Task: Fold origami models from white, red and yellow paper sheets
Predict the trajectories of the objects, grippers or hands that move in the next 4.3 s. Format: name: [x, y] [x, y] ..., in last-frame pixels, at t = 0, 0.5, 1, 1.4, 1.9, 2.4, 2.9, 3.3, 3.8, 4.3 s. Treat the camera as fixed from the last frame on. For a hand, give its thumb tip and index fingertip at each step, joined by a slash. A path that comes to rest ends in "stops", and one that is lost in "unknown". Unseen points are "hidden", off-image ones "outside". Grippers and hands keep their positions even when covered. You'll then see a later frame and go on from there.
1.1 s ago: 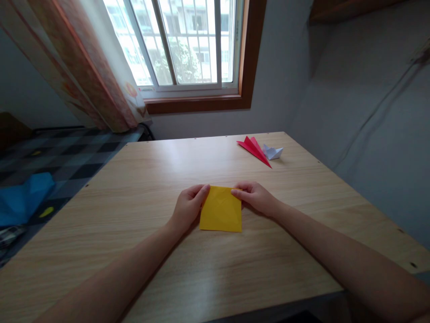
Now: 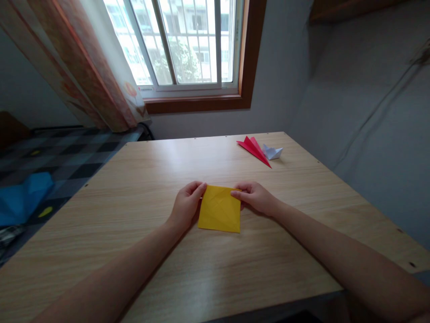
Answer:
yellow folded paper: [220, 209] [221, 200] [222, 195] [224, 188] [226, 184] [224, 184] [225, 182] [223, 183] stops
left hand: [211, 185]/[209, 192] [220, 191]/[219, 190] [219, 191]/[219, 190] [215, 189]/[216, 190] [214, 187]/[212, 189] [216, 191]/[213, 190] [219, 192]/[214, 188] [221, 196]/[217, 193] [219, 194]/[215, 193] [214, 187]/[213, 185]
right hand: [230, 193]/[231, 200] [232, 187]/[229, 191] [231, 192]/[227, 189] [234, 186]/[233, 185] [236, 183]/[236, 182] [235, 184]/[234, 183] [236, 182]/[237, 181] [235, 184]/[234, 182] stops

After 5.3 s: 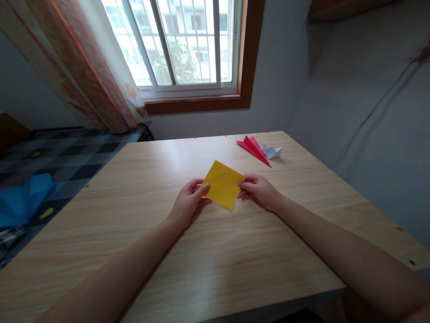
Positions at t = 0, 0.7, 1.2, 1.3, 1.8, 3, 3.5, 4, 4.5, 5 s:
yellow folded paper: [223, 186] [222, 187] [222, 188] [223, 188] [223, 188] [224, 196] [228, 200] stops
left hand: [213, 186]/[210, 184] [209, 184]/[211, 185] [210, 184]/[212, 185] [211, 184]/[213, 185] [211, 184]/[213, 185] [214, 193]/[214, 182] [225, 215]/[228, 198] [229, 222]/[226, 196] [229, 222]/[230, 200] [228, 221]/[232, 202]
right hand: [236, 186]/[235, 183] [242, 172]/[235, 184] [240, 174]/[236, 183] [239, 177]/[236, 182] [241, 176]/[237, 174] [245, 189]/[235, 188] [244, 192]/[233, 192] [239, 191]/[232, 184] [244, 191]/[233, 189] [246, 193]/[236, 194]

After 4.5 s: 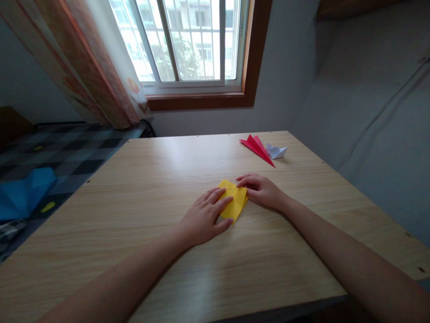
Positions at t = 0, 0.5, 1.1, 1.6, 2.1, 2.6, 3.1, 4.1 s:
left hand: [231, 222]/[232, 200] [231, 221]/[234, 201] [231, 221]/[237, 204] [231, 221]/[233, 202] [231, 221]/[228, 196] [225, 217]/[233, 193] stops
right hand: [247, 190]/[236, 188] [249, 192]/[239, 194] [248, 195]/[238, 198] [247, 193]/[236, 188] [240, 191]/[236, 186] [239, 192]/[237, 189] [240, 193]/[236, 193] [240, 192]/[235, 194]

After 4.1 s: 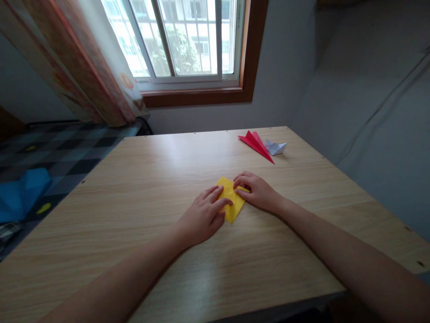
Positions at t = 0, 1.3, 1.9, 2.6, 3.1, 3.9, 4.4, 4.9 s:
left hand: [222, 213]/[231, 206] [223, 213]/[231, 208] [229, 213]/[229, 201] [230, 214]/[230, 200] [230, 218]/[229, 199] [232, 220]/[227, 198] [205, 192]/[207, 188] [199, 194]/[206, 193]
right hand: [239, 190]/[234, 192] [239, 191]/[234, 192] [236, 192]/[233, 192] [237, 191]/[233, 187] [240, 188]/[236, 188] [232, 196]/[229, 192] [234, 197]/[232, 190] [236, 196]/[232, 190]

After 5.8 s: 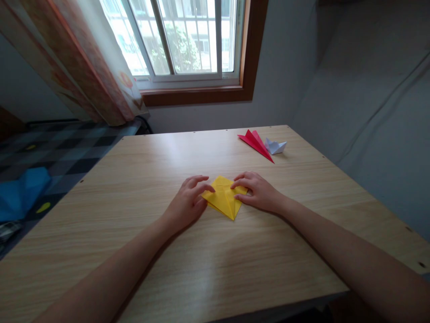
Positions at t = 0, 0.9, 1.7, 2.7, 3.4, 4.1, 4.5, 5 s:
left hand: [203, 197]/[213, 194] [210, 197]/[215, 198] [214, 199]/[215, 186] [219, 202]/[217, 202] [224, 211]/[217, 203] [227, 215]/[219, 201] [229, 218]/[220, 201] [228, 214]/[219, 201]

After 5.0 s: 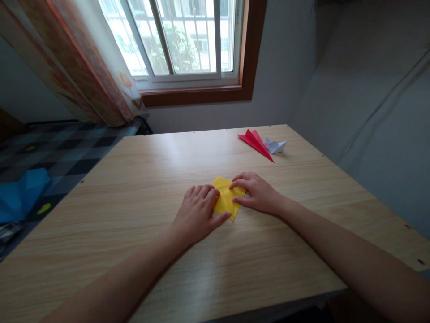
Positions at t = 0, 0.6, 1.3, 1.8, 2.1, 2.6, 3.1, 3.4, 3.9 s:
left hand: [228, 214]/[219, 201] [225, 214]/[221, 210] [214, 198]/[215, 198] [217, 200]/[217, 195] [224, 210]/[220, 196] [224, 208]/[227, 195] stops

